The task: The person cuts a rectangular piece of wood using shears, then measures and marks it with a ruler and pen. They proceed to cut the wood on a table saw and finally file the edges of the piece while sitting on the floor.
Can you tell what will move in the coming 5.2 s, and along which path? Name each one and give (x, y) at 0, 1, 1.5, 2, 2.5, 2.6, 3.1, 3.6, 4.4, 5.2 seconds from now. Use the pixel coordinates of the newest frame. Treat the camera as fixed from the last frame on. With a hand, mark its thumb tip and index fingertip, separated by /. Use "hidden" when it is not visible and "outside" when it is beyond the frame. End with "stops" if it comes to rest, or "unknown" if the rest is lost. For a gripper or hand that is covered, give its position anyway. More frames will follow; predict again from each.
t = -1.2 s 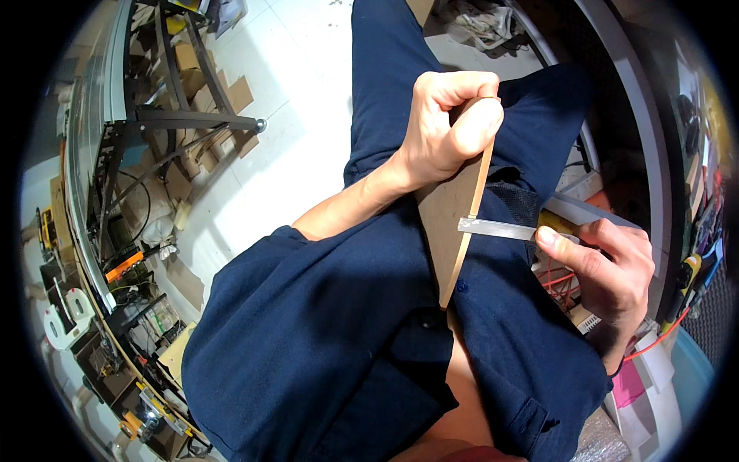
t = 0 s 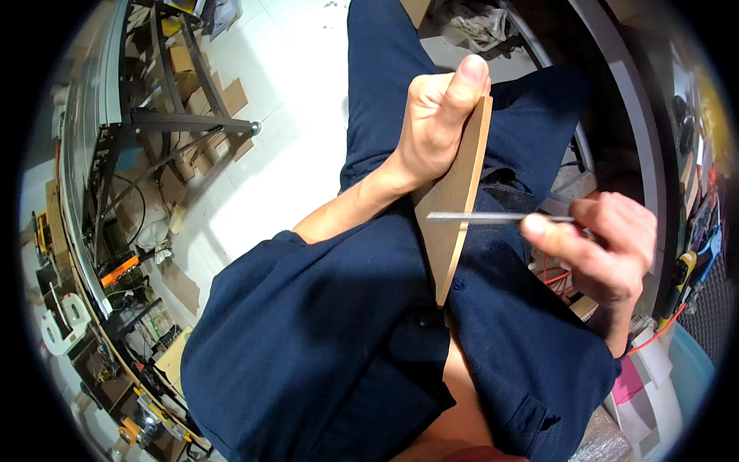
thin brown wooden board: (453, 203) (455, 201) (454, 198) (454, 194) (454, 193) (448, 194) (448, 191) (449, 188) (446, 185) (527, 44)
flat metal file: (510, 218) (542, 154) (501, 226) (513, 239) (507, 193) (506, 175) (525, 156) (503, 186) (496, 203) (689, 129)
left hand: (460, 57)/(468, 134) (471, 63)/(473, 119) (466, 58)/(467, 128) (456, 51)/(465, 124) (457, 46)/(463, 114) (451, 44)/(460, 116) (454, 53)/(459, 120) (453, 44)/(459, 115) (442, 48)/(458, 115) outside
right hand: (545, 234)/(524, 213) (564, 203)/(551, 177) (558, 254)/(525, 225) (566, 253)/(540, 228) (545, 197)/(522, 190) (546, 191)/(531, 171) (556, 190)/(538, 167) (540, 195)/(519, 183) (550, 231)/(516, 204) (684, 162)/(693, 145)

